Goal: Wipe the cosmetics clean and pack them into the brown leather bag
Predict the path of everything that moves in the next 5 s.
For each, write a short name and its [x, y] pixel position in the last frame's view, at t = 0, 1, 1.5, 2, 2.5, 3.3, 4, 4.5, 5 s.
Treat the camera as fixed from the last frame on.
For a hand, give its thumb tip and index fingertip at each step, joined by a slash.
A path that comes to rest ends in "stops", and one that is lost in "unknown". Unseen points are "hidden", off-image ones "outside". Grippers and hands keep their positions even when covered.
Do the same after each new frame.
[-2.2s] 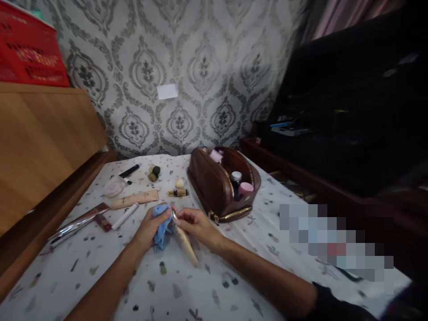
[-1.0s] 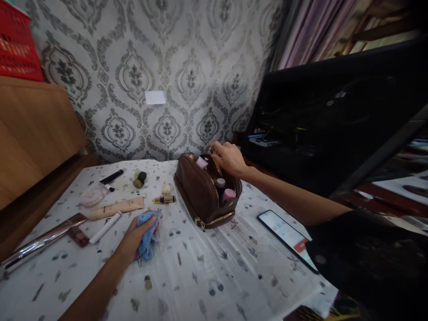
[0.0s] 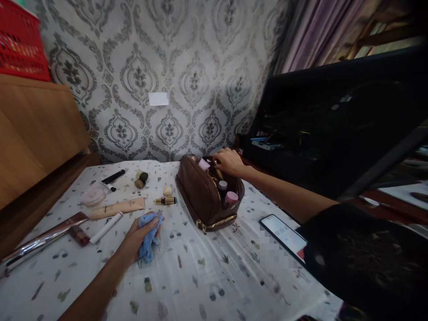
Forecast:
blue cleaning cloth: [149, 236] [122, 201] [112, 179] [119, 179] [128, 206] [142, 209] [160, 224] [156, 228] [150, 231]
black tube with silver cap: [114, 177] [114, 177] [114, 177] [127, 173] [141, 200] [152, 210] hidden hidden [159, 232]
left hand: [160, 217]/[160, 220] [125, 194]/[129, 189] [107, 183]/[108, 182] [115, 181]/[114, 180] [132, 205]/[127, 211] [152, 204]/[149, 197] [155, 231]/[162, 213] [152, 235]/[155, 228] [150, 237]/[146, 237]
right hand: [216, 165]/[214, 162] [151, 244]/[147, 246] [155, 231]/[151, 230] [157, 234]/[150, 234] [156, 232]/[150, 233] [161, 223]/[156, 220] [165, 229]/[159, 216] [162, 226]/[160, 219] [158, 226]/[160, 227]

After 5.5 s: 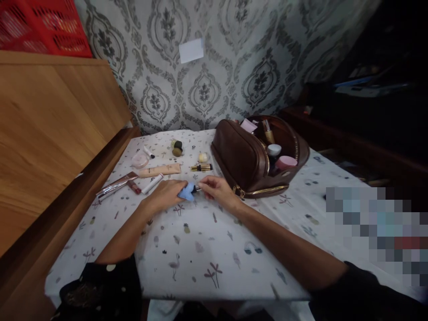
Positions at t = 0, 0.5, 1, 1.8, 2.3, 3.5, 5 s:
blue cleaning cloth: [187, 192] [177, 187] [174, 186] [177, 191] [169, 197] [169, 198] [172, 197]
black tube with silver cap: [195, 189] [192, 184] [191, 178] [203, 191] [204, 192] [202, 197] [203, 200]
left hand: [186, 196]/[183, 195] [182, 194]/[178, 193] [184, 190]/[185, 184] [180, 187]/[189, 173] [185, 173]/[189, 169] [185, 174]/[180, 184] [187, 176]/[185, 183]
right hand: [196, 183]/[200, 187] [201, 179]/[204, 180] [199, 182]/[200, 174] [199, 181]/[201, 178] [195, 186]/[196, 182] [192, 191]/[193, 187] [194, 187]/[192, 187]

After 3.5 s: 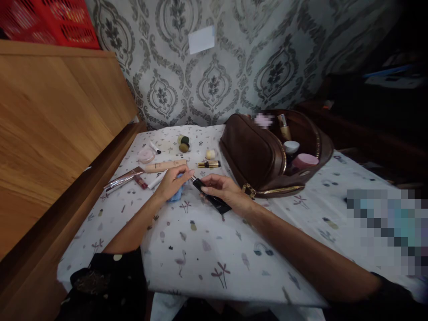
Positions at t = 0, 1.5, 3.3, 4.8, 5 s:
blue cleaning cloth: [176, 194] [180, 194] hidden [188, 200] [185, 200]
black tube with silver cap: [211, 195] [212, 198] [204, 192] [197, 198] [198, 194]
right hand: [200, 189]/[201, 184] [202, 185]/[200, 184] [204, 185]/[204, 182] [211, 177]/[204, 175] [210, 175]/[206, 176]

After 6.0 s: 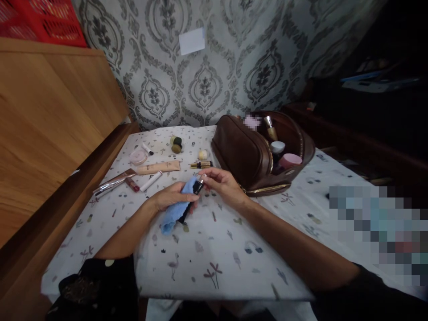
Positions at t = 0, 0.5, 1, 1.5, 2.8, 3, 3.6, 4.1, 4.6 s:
blue cleaning cloth: [177, 207] [168, 212] [173, 210] [177, 208] [171, 211] [176, 214] [173, 213] [182, 214] [185, 205]
black tube with silver cap: [191, 199] [194, 194] [195, 195] [189, 202] [186, 206] [192, 206] [192, 197] [200, 191] [201, 182]
left hand: [199, 197]/[197, 198] [194, 206]/[193, 205] [196, 189]/[190, 202] [198, 184]/[199, 194] [197, 179]/[200, 197] [198, 189]/[202, 199] [196, 179]/[198, 198] [200, 187]/[200, 192] [199, 180]/[195, 172]
right hand: [200, 178]/[198, 176] [206, 172]/[204, 170] [206, 171]/[204, 171] [200, 181]/[196, 177] [200, 182]/[198, 180] [202, 179]/[199, 176] [204, 177]/[201, 173] [203, 176]/[201, 176] [198, 186]/[198, 179]

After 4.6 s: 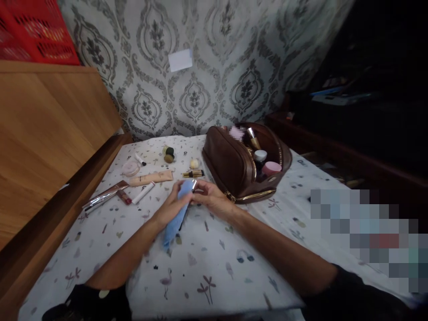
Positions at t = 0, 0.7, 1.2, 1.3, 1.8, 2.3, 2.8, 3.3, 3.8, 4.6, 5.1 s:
blue cleaning cloth: [177, 216] [176, 217] [187, 204] [193, 202] [229, 181] [232, 185] [233, 185] [233, 186] [232, 186] [231, 186] [233, 173]
black tube with silver cap: [191, 192] [193, 193] [203, 189] [211, 185] [252, 143] [271, 125] [260, 126] [256, 133] [255, 134] [255, 139] [255, 140]
left hand: [189, 190]/[186, 183] [195, 206]/[193, 211] [200, 193]/[194, 209] [208, 187]/[197, 200] [245, 155]/[236, 171] [244, 171]/[242, 165] [246, 174]/[243, 165] [248, 176]/[244, 165] [248, 176]/[245, 165] [246, 176]/[244, 165] [234, 171]/[244, 156]
right hand: [188, 197]/[188, 189] [203, 174]/[199, 176] [228, 166]/[224, 169] [240, 156]/[234, 160] [294, 96]/[283, 107] [277, 102]/[272, 101] [259, 118]/[260, 121] [260, 126]/[257, 128] [260, 126]/[254, 129] [265, 128]/[254, 131] [267, 122]/[255, 117]

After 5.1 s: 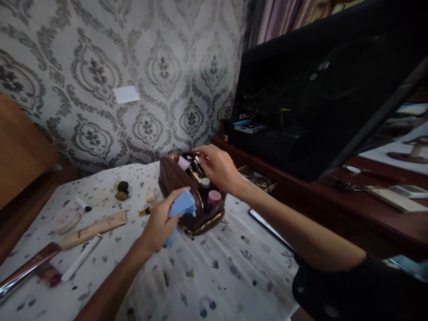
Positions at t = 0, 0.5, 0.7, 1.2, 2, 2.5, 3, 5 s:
blue cleaning cloth: [181, 210] [190, 196] [182, 202] [184, 205] [143, 230] [146, 223] [146, 236] hidden
small gold bottle with black cap: [145, 211] [145, 211] [145, 211] [145, 211] [145, 211] [149, 210] [154, 239] [179, 245]
left hand: [182, 207]/[189, 190] [173, 196]/[189, 189] [167, 205]/[187, 190] [174, 205]/[192, 187] [136, 230]/[142, 218] [138, 223]/[146, 211] [141, 243]/[145, 235] unknown
right hand: [201, 158]/[192, 153] [198, 224]/[188, 222] [200, 223]/[191, 212] [191, 249]/[182, 245] [179, 247]/[168, 249] [162, 234]/[156, 217] [160, 240]/[151, 233] [166, 271]/[167, 258]

